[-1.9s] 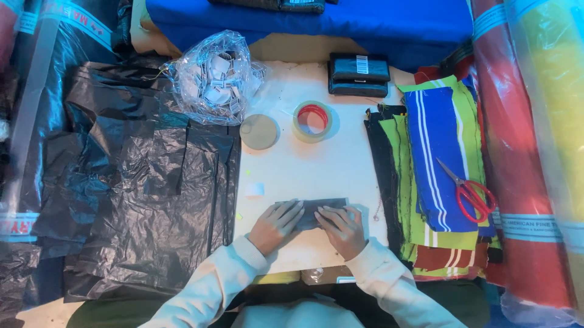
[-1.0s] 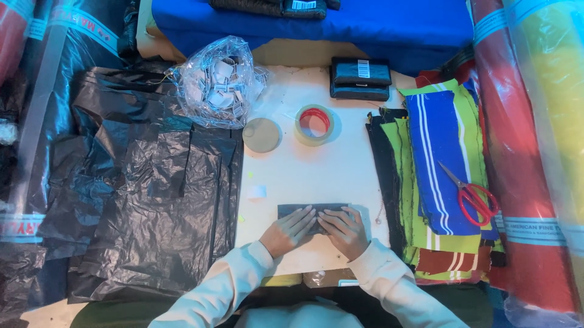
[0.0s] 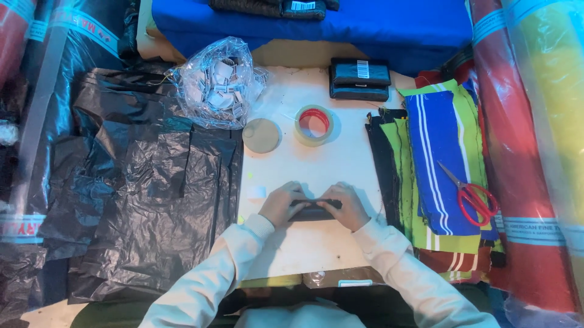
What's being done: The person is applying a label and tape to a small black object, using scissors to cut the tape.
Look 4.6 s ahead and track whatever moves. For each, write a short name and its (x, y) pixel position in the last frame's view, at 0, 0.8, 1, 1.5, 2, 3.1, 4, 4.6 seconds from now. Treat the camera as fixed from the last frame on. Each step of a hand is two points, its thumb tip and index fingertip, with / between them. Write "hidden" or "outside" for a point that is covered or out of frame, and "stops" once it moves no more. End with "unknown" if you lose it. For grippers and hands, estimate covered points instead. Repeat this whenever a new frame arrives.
left hand: (307, 204)/(307, 203) (306, 207)/(304, 199) (306, 205)/(301, 206) (307, 206)/(302, 205) (311, 207)/(307, 211) (294, 231)/(318, 214) (317, 219)/(312, 200) (315, 229)/(318, 198)
right hand: (319, 203)/(319, 205) (313, 205)/(319, 199) (314, 206)/(318, 199) (325, 203)/(323, 201) (328, 211)/(324, 204) (311, 226)/(319, 194) (311, 227)/(316, 193) (311, 232)/(321, 176)

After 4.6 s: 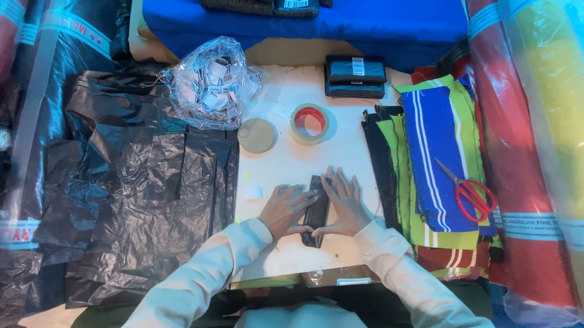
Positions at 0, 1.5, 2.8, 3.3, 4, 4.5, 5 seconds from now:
left hand: (313, 230)/(315, 198) (317, 230)/(315, 181) (320, 221)/(315, 178) (318, 215)/(311, 198) (318, 212)/(310, 195) (317, 214)/(311, 186) (317, 217)/(310, 185)
right hand: (309, 232)/(319, 176) (297, 109)/(298, 98) (331, 190)/(344, 171) (315, 212)/(324, 171) (316, 215)/(325, 161) (319, 214)/(331, 159) (324, 202)/(332, 183)

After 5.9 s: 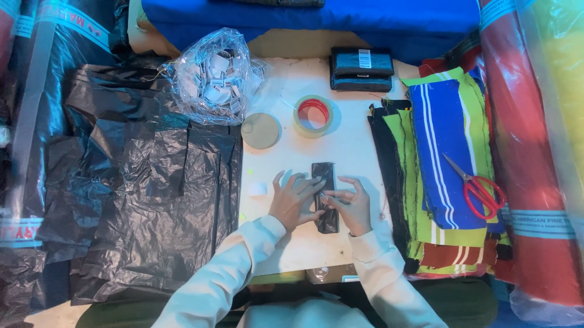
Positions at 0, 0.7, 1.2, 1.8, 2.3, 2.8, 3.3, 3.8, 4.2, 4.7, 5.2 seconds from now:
left hand: (324, 211)/(319, 187) (322, 211)/(319, 187) (322, 210)/(318, 176) (321, 212)/(317, 178) (322, 212)/(318, 178) (322, 212)/(316, 179) (321, 214)/(317, 179) (323, 204)/(302, 176) (321, 178)/(311, 177) (322, 185)/(321, 187) (316, 182)/(316, 185)
right hand: (327, 197)/(337, 178) (328, 199)/(349, 182) (328, 183)/(325, 189) (326, 197)/(326, 205) (326, 188)/(327, 196) (325, 182)/(327, 188) (328, 200)/(329, 208) (335, 206)/(339, 212) (326, 215)/(334, 203) (322, 179)/(332, 189) (327, 177)/(330, 188)

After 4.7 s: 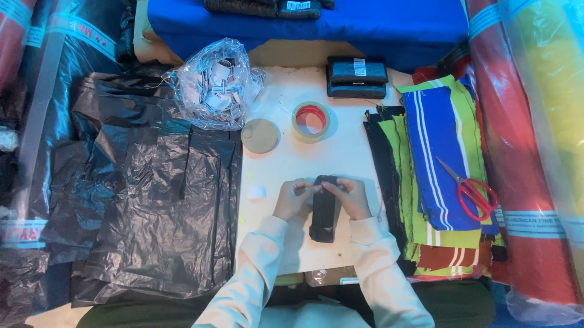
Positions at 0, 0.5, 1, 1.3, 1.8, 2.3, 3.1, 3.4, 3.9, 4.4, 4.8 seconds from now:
small black plastic-wrapped package: (324, 209) (319, 210) (319, 214) (315, 208) (317, 205) (317, 207) (315, 202) stops
left hand: (320, 187)/(319, 190) (313, 185)/(314, 188) (314, 188)/(311, 189) (311, 185)/(308, 175) (314, 182)/(308, 192) (319, 176)/(316, 185) (307, 186)/(303, 180) (311, 190)/(305, 182) (302, 185)/(295, 183) (310, 187)/(306, 186) (309, 188)/(300, 187)
right hand: (319, 182)/(329, 192) (325, 180)/(327, 191) (325, 178)/(326, 188) (319, 182)/(323, 183) (322, 191)/(322, 195) (320, 187)/(318, 194) (319, 188)/(318, 178) (319, 189)/(316, 182) (320, 189)/(319, 177) (318, 188)/(319, 183) (315, 185)/(314, 183)

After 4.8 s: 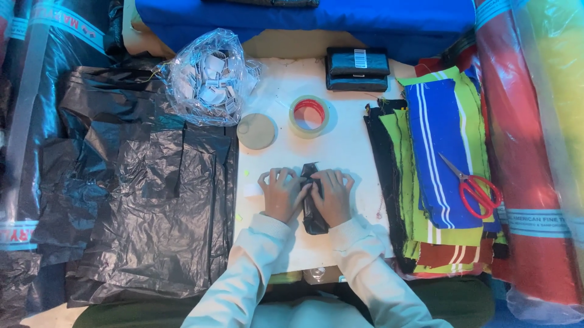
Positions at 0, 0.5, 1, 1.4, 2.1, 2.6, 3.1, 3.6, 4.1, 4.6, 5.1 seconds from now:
left hand: (308, 185)/(298, 184) (308, 185)/(300, 186) (307, 185)/(302, 188) (309, 184)/(302, 182) (309, 183)/(307, 184) (311, 187)/(310, 186) (308, 189)/(308, 186) (312, 187)/(309, 185) (309, 185)/(308, 184) (312, 185)/(308, 177) (312, 183)/(310, 178)
right hand: (314, 182)/(313, 179) (314, 173)/(313, 169) (306, 173)/(311, 171) (314, 171)/(317, 176) (313, 187)/(315, 175) (317, 187)/(320, 175) (316, 187)/(316, 172) (316, 188)/(316, 173) (321, 176)/(326, 178) (316, 175)/(319, 177) (315, 182)/(317, 182)

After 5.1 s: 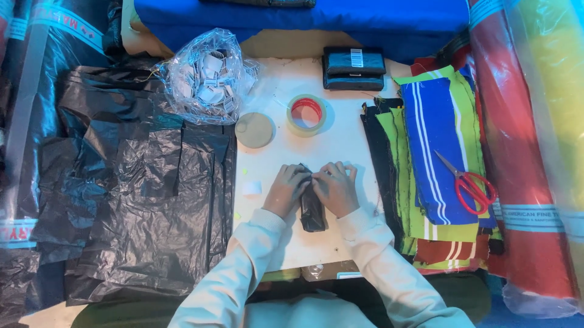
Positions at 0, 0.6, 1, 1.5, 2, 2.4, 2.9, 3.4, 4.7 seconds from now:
small black plastic-wrapped package: (311, 198) (311, 198) (311, 198) (308, 198) (301, 198) (292, 196) (286, 183) stops
right hand: (313, 180)/(315, 180) (314, 171)/(315, 171) (319, 172)/(321, 173) (311, 174)/(312, 172) (310, 176)/(307, 164) (315, 176)/(313, 170) (313, 179)/(316, 175) (315, 176)/(316, 172) (318, 179)/(313, 181)

